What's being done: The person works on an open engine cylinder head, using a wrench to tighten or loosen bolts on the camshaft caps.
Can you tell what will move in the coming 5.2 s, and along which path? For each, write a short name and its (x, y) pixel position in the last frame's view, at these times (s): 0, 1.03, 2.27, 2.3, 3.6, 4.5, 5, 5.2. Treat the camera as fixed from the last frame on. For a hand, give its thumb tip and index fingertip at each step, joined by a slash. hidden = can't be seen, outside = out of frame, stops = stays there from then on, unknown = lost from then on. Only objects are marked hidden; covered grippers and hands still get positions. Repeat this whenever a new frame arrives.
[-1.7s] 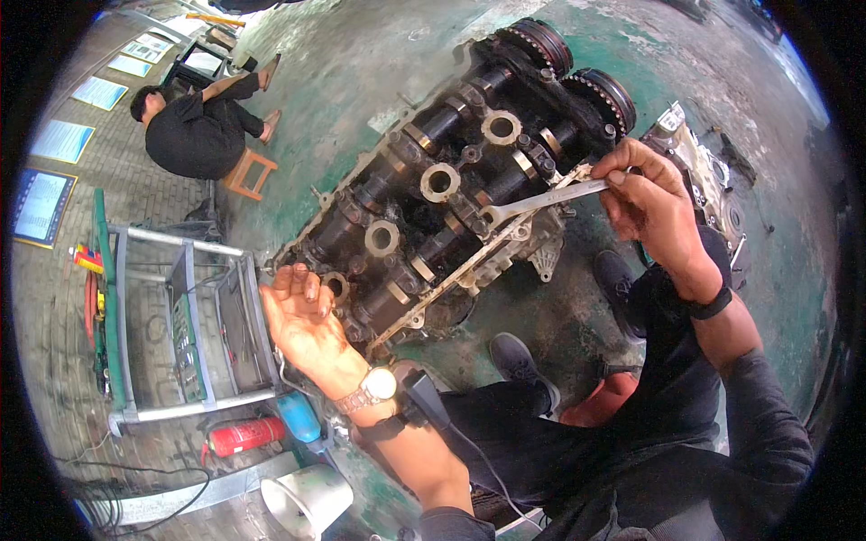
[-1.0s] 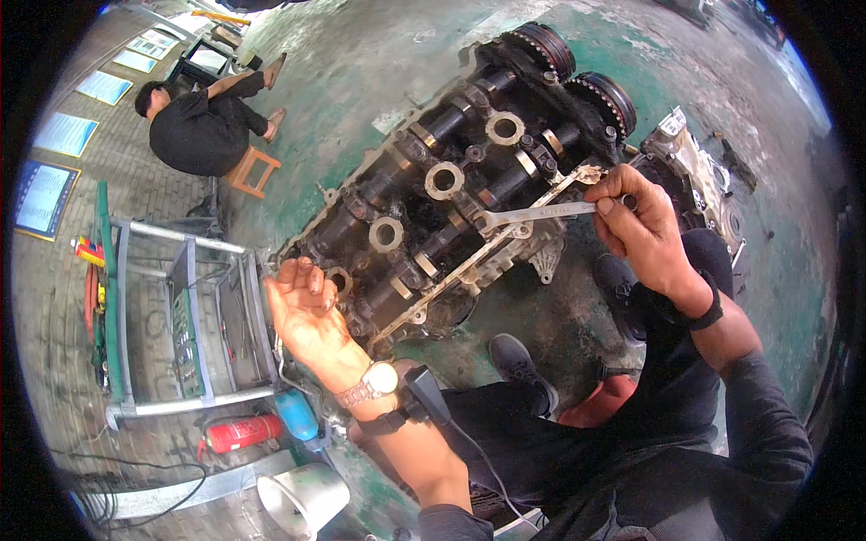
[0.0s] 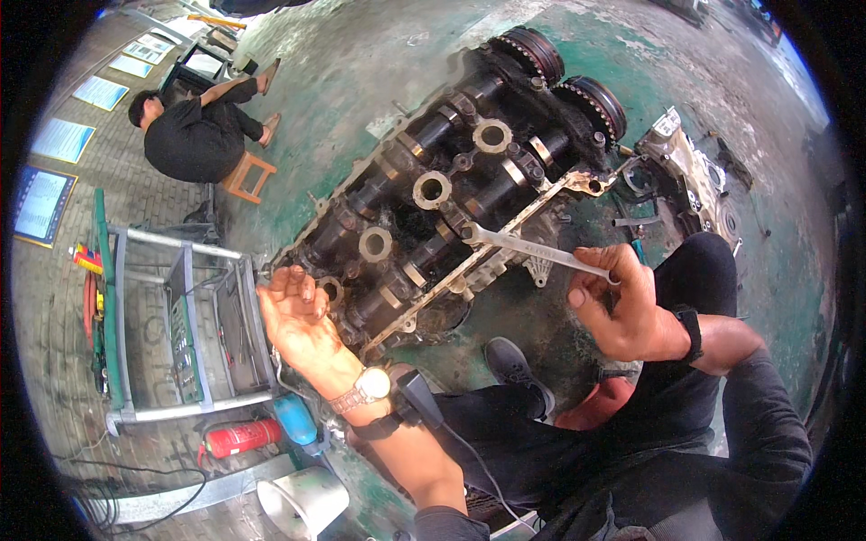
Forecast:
silver combination wrench: (539, 252) (559, 218) (540, 203) (540, 203) (545, 209) (527, 257) (511, 275) (508, 280)
right hand: (576, 292)/(581, 253) (620, 199)/(602, 202) (592, 173)/(579, 177) (591, 173)/(579, 178) (598, 185)/(588, 188) (574, 276)/(555, 268) (545, 310)/(525, 309) (535, 318)/(516, 320)

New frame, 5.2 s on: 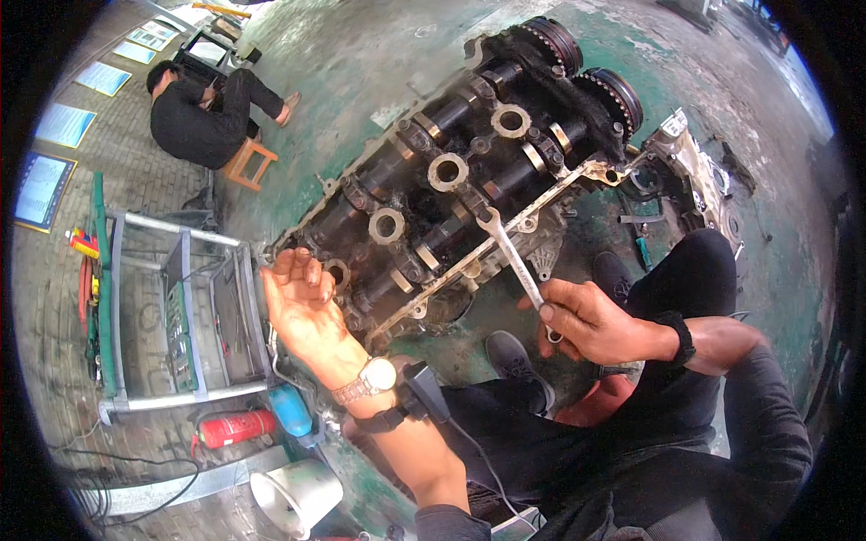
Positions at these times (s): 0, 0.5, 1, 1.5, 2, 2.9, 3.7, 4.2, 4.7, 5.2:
silver combination wrench: (520, 268) (502, 279) (566, 201) (561, 204) (554, 196) (559, 197) (559, 198) (555, 211) (535, 250) (533, 248)
right hand: (547, 307)/(526, 310) (539, 322)/(541, 322) (615, 193)/(605, 201) (602, 187)/(594, 195) (592, 174)/(591, 172) (601, 175)/(595, 180) (602, 177)/(597, 182) (597, 197)/(600, 216) (571, 269)/(577, 288) (569, 276)/(574, 282)

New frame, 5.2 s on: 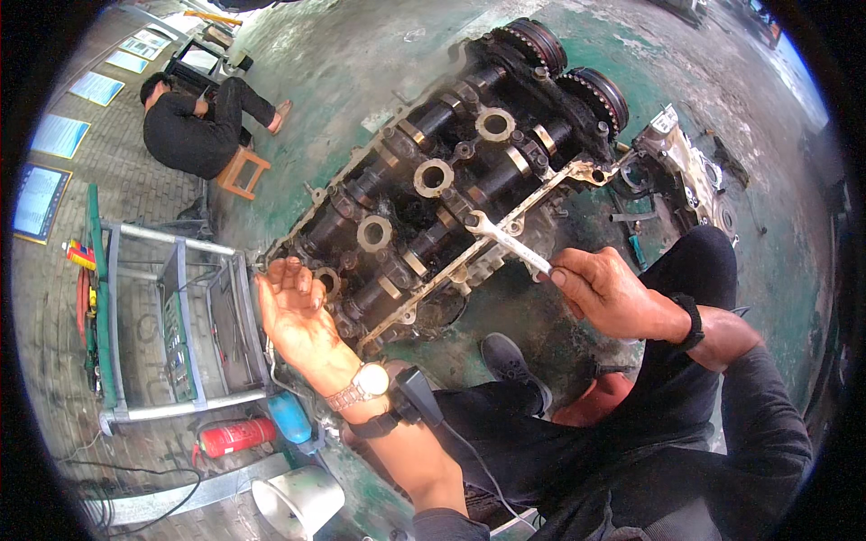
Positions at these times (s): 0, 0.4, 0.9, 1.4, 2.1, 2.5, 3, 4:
silver combination wrench: (521, 252) (524, 249) (524, 249) (521, 250) (516, 250) (515, 256) (516, 261) (468, 135)
left hand: (254, 281)/(280, 262) (255, 281)/(280, 262) (254, 280)/(280, 262) (255, 280)/(281, 262) (257, 278)/(280, 262) (255, 277)/(282, 259) (258, 279)/(283, 261) (266, 268)/(292, 254)
right hand: (557, 278)/(563, 284) (558, 277)/(560, 280) (552, 277)/(565, 285) (544, 271)/(538, 293) (543, 273)/(536, 298) (538, 280)/(531, 304) (546, 272)/(537, 281) (500, 125)/(496, 127)

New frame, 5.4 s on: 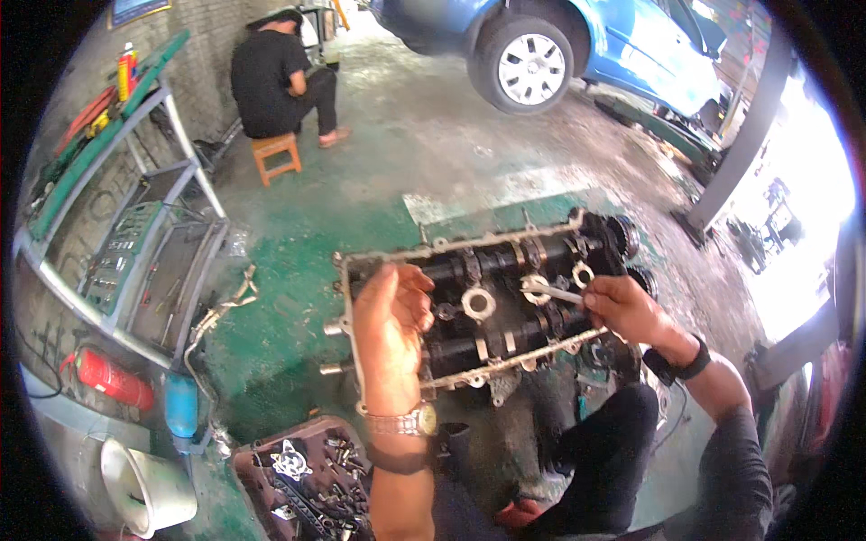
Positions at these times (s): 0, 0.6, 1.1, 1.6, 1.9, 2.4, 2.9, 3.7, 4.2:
silver combination wrench: (562, 293) (569, 235) (567, 237) (568, 246) (564, 250) (558, 255) (560, 256) (560, 255) (577, 272)
right hand: (588, 297)/(591, 310) (594, 231)/(590, 233) (590, 230)/(585, 233) (593, 248)/(588, 245) (586, 255)/(582, 253) (576, 271)/(570, 264) (585, 268)/(571, 255) (587, 266)/(574, 252) (603, 277)/(592, 272)

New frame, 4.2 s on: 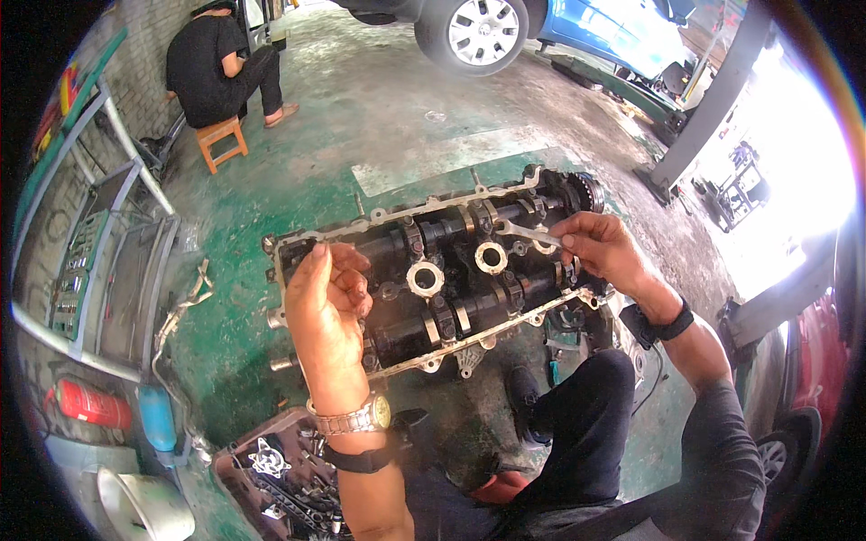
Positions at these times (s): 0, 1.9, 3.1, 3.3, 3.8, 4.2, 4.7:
silver combination wrench: (536, 235) (516, 255) (510, 257) (502, 244) (503, 240) (474, 278) (480, 287)
right hand: (566, 240)/(554, 235) (536, 270)/(519, 256) (531, 272)/(525, 249) (518, 280)/(509, 265) (506, 293)/(499, 272) (482, 322)/(473, 297) (495, 322)/(499, 292)

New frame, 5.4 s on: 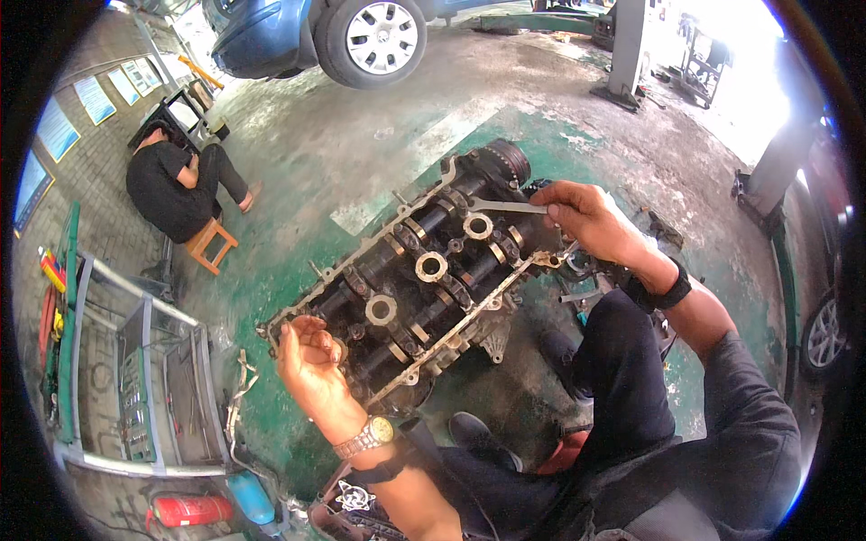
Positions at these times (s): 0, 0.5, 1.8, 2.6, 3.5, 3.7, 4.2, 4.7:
silver combination wrench: (513, 207) (506, 206) (504, 196) (510, 195) (498, 205) (499, 206) (489, 191) (488, 179)
right hand: (556, 212)/(539, 207) (542, 212)/(531, 202) (533, 191)/(529, 181) (541, 184)/(552, 188) (525, 208)/(518, 206) (521, 209)/(515, 205) (521, 199)/(510, 191) (508, 173)/(500, 176)

